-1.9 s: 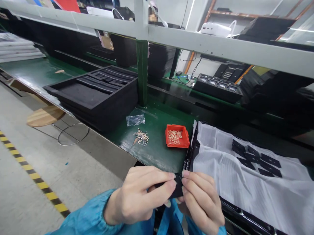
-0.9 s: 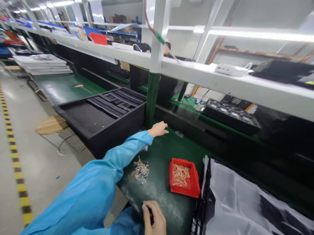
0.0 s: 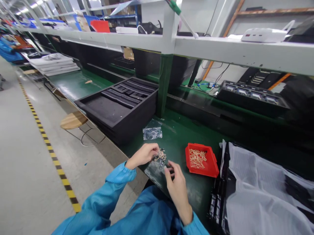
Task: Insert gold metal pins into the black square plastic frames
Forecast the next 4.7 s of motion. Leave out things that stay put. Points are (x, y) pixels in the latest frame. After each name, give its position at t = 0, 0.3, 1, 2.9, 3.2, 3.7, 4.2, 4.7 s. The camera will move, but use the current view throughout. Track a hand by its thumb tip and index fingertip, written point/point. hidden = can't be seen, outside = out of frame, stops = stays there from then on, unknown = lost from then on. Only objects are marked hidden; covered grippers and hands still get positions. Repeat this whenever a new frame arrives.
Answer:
black plastic frame: hidden hidden hidden (224, 123) (173, 161) (173, 178) (173, 184) (182, 191)
gold metal pin: hidden (161, 160) (173, 172) hidden (191, 180) (177, 178) (176, 182) hidden
left hand: (154, 153)/(156, 156) (157, 156)/(159, 160) (173, 172)/(174, 169) (231, 129)/(226, 129) (175, 161)/(167, 155) (181, 183)/(178, 176) (181, 188)/(179, 181) (177, 182)/(174, 184)
right hand: (167, 168)/(166, 163) (168, 166)/(164, 167) (172, 172)/(168, 171) (184, 181)/(187, 174) (195, 182)/(190, 181) (182, 178)/(178, 178) (182, 183)/(179, 184) (181, 192)/(188, 187)

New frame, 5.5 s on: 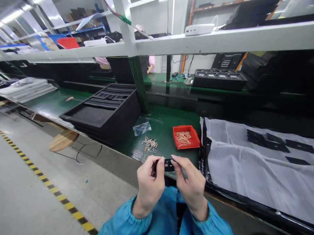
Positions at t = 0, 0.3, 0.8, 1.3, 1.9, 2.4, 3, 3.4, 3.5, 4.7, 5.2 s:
black plastic frame: (166, 165) (175, 178) (179, 201) (184, 208) (160, 111) hidden hidden hidden hidden hidden hidden
gold metal pin: hidden hidden hidden hidden hidden hidden hidden (157, 140) (158, 143) (135, 135) (175, 153)
left hand: (163, 160)/(165, 163) (169, 183)/(178, 182) (177, 216)/(182, 215) (172, 213)/(184, 215) (164, 109)/(163, 110) (153, 118)/(151, 116) (153, 133)/(153, 130) (156, 137)/(158, 138) (158, 139)/(160, 140) (133, 135)/(134, 136) (170, 145)/(171, 139)
right hand: (175, 164)/(171, 159) (185, 176)/(180, 178) (193, 209)/(190, 206) (191, 209)/(188, 215) (177, 163)/(176, 153) (173, 166)/(169, 166) (172, 168)/(169, 168) (160, 155)/(159, 153) (159, 153)/(158, 150) (193, 156)/(193, 155) (178, 152)/(175, 155)

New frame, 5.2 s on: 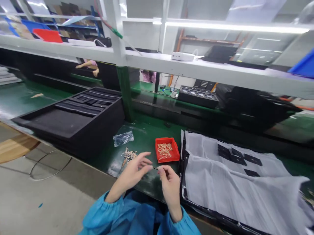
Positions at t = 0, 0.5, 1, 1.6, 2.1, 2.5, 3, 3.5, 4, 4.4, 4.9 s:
black plastic frame: hidden (230, 152) (214, 143) (141, 169) (153, 178) (153, 177) (151, 179) (152, 181) (153, 182) (155, 185) (150, 187)
gold metal pin: (156, 168) hidden hidden (156, 163) (161, 169) (166, 176) (155, 177) (154, 178) hidden hidden hidden
left hand: (150, 161)/(153, 153) (234, 155)/(232, 148) (217, 145)/(214, 141) (143, 164)/(139, 164) (146, 172)/(155, 178) (147, 172)/(149, 174) (149, 180)/(156, 173) (151, 183)/(157, 176) (148, 177)/(152, 183) (146, 177)/(149, 185) (144, 180)/(147, 187)

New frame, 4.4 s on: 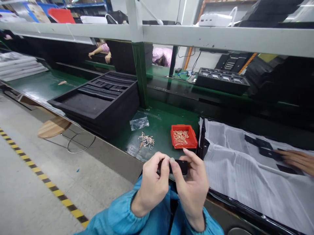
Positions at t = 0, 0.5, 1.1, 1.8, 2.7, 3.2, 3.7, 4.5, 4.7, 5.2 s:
black plastic frame: (176, 167) (171, 168) (179, 185) (187, 190) hidden hidden hidden hidden hidden hidden
gold metal pin: hidden hidden hidden hidden hidden hidden hidden (141, 135) (148, 140) (154, 156)
left hand: (166, 158)/(170, 166) (165, 161)/(168, 167) (170, 196)/(176, 194) (173, 195)/(188, 198) (179, 101)/(175, 98) (143, 137)/(142, 135) (146, 137)/(145, 133) (145, 129)/(145, 129) (151, 138)/(150, 141) (157, 164)/(154, 157)
right hand: (175, 162)/(185, 150) (179, 167)/(177, 163) (189, 192)/(192, 188) (193, 194)/(193, 200) (175, 169)/(179, 160) (171, 166)/(173, 161) (171, 165)/(172, 161) (170, 164)/(170, 161) (164, 160)/(160, 160) (159, 162)/(155, 166)

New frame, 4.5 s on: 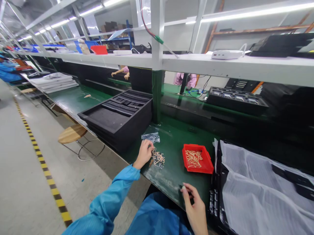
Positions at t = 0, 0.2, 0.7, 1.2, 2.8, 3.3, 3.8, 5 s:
black plastic frame: hidden hidden outside outside outside outside (288, 152) (213, 182)
gold metal pin: (153, 151) (161, 159) (169, 178) (170, 180) (179, 175) hidden hidden (197, 175)
left hand: (157, 145)/(157, 144) (165, 157)/(163, 159) (172, 188)/(168, 179) (175, 187)/(168, 180) (175, 171)/(180, 178) outside (267, 145)/(260, 144) (207, 182)/(200, 176)
right hand: (183, 189)/(183, 185) (178, 183)/(172, 183) (174, 186)/(169, 190) (175, 187)/(169, 191) (182, 178)/(178, 175) unknown

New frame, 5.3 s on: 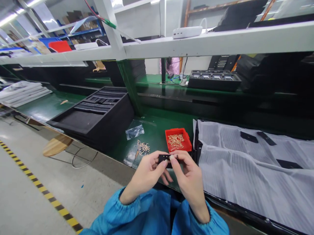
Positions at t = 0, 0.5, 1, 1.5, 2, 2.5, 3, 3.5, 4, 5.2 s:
black plastic frame: (166, 160) (165, 166) (174, 177) (174, 178) (177, 192) (177, 221) (155, 226) (153, 228) outside outside
left hand: (172, 161)/(172, 158) (172, 167)/(173, 161) (165, 166)/(172, 167) (162, 167)/(168, 169) (164, 169)/(167, 181) (173, 220)/(176, 210) (162, 219)/(171, 218) (162, 219)/(172, 220) (163, 232)/(173, 230) (165, 231)/(176, 221)
right hand: (172, 157)/(170, 160) (173, 164)/(170, 166) (175, 173)/(171, 172) (178, 176)/(190, 162) (186, 178)/(189, 169) (184, 200)/(181, 208) (179, 211)/(183, 216) (180, 210)/(179, 222) (186, 228)/(189, 231) (182, 225)/outside

